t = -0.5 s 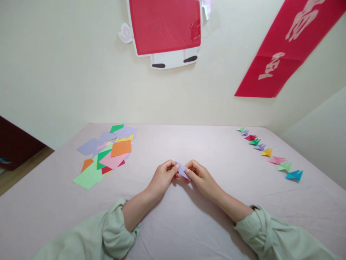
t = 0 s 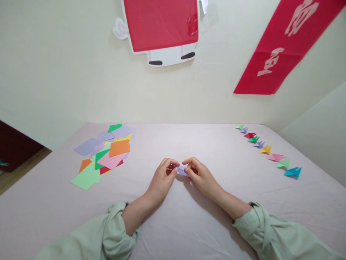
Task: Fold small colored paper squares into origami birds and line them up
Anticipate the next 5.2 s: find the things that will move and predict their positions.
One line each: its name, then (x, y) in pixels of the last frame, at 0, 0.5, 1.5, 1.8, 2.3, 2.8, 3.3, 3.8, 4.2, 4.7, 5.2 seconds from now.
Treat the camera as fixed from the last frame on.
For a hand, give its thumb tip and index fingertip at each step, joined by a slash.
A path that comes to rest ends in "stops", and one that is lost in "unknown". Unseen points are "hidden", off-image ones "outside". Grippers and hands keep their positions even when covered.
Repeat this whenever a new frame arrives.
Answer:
left hand: (177, 169)/(181, 168) (175, 174)/(179, 173) (178, 173)/(179, 173) (178, 172)/(178, 174) (176, 169)/(175, 171) (176, 176)/(181, 169) (182, 186)/(179, 168) (177, 189)/(174, 170) (174, 177)/(183, 168) (178, 167)/(177, 172) (176, 169)/(173, 170)
right hand: (185, 168)/(183, 167) (185, 174)/(180, 174) (185, 171)/(181, 173) (184, 170)/(182, 173) (184, 166)/(186, 170) (184, 165)/(185, 168) (183, 182)/(179, 168) (188, 183)/(186, 169) (192, 179)/(187, 169) (186, 165)/(185, 167) (188, 169)/(191, 175)

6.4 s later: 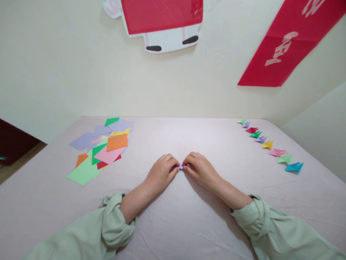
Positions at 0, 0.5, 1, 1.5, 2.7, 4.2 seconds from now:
left hand: (180, 168)/(180, 169) (179, 167)/(179, 169) (180, 166)/(179, 168) (179, 167)/(180, 165) (178, 187)/(177, 166) (175, 171)/(182, 164)
right hand: (184, 167)/(184, 168) (183, 168)/(183, 168) (185, 165)/(185, 167) (184, 162)/(185, 164) (190, 181)/(186, 166) (185, 165)/(182, 166)

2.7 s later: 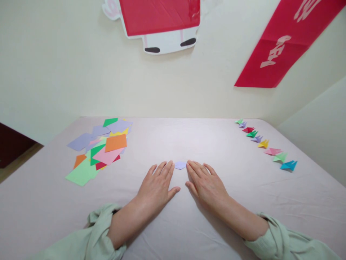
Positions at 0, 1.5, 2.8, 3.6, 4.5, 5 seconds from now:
left hand: (177, 186)/(176, 166) (173, 170)/(180, 164) (177, 161)/(177, 164) (178, 159)/(175, 161) (177, 161)/(175, 161) (175, 163)/(176, 162)
right hand: (188, 181)/(185, 166) (184, 165)/(181, 165) (182, 164)/(183, 166) (183, 160)/(185, 164) (187, 170)/(177, 163) (186, 170)/(177, 162)

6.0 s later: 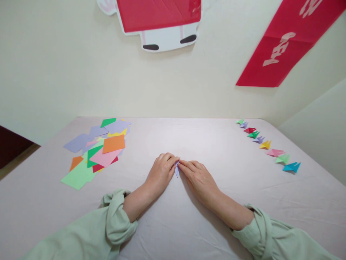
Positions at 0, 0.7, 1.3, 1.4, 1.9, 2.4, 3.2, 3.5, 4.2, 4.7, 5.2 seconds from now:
left hand: (175, 166)/(181, 160) (168, 168)/(178, 164) (168, 167)/(178, 163) (168, 167)/(178, 164) (171, 172)/(181, 165) (168, 176)/(175, 169) (169, 171)/(178, 166) (171, 171)/(177, 167) (172, 166)/(174, 169) (172, 165)/(176, 166) (175, 172)/(179, 173)
right hand: (185, 173)/(177, 165) (183, 175)/(178, 167) (179, 175)/(173, 167) (180, 175)/(173, 167) (189, 174)/(181, 168) (189, 174)/(181, 168) (185, 150)/(179, 147) (186, 146)/(180, 147) (185, 148)/(179, 148) (180, 160)/(178, 154) (181, 164)/(174, 159)

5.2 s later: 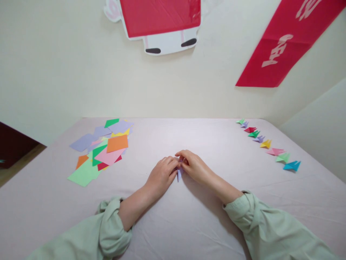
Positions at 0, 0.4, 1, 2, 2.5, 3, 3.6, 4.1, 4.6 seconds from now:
lavender folded origami paper: (179, 172) (179, 172) (179, 166) stops
left hand: (177, 170)/(181, 171) (176, 171)/(178, 173) (176, 166)/(174, 170) (177, 169)/(177, 168) (176, 176)/(181, 170) (175, 177)/(180, 170) (176, 186)/(177, 170) (183, 187)/(182, 171) (178, 184)/(178, 173)
right hand: (183, 163)/(176, 158) (186, 171)/(181, 172) (183, 166)/(183, 170) (183, 166)/(184, 168) (183, 166)/(184, 168) (187, 174)/(181, 172) (183, 184)/(182, 172) stops

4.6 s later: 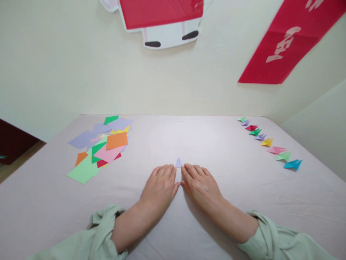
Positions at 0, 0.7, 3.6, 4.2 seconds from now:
left hand: (178, 182)/(178, 171) (176, 163)/(180, 159) (174, 160)/(175, 161) (175, 161)/(179, 160)
right hand: (184, 181)/(181, 170) (185, 175)/(182, 170) (163, 193)/(161, 193) (185, 160)/(182, 160)

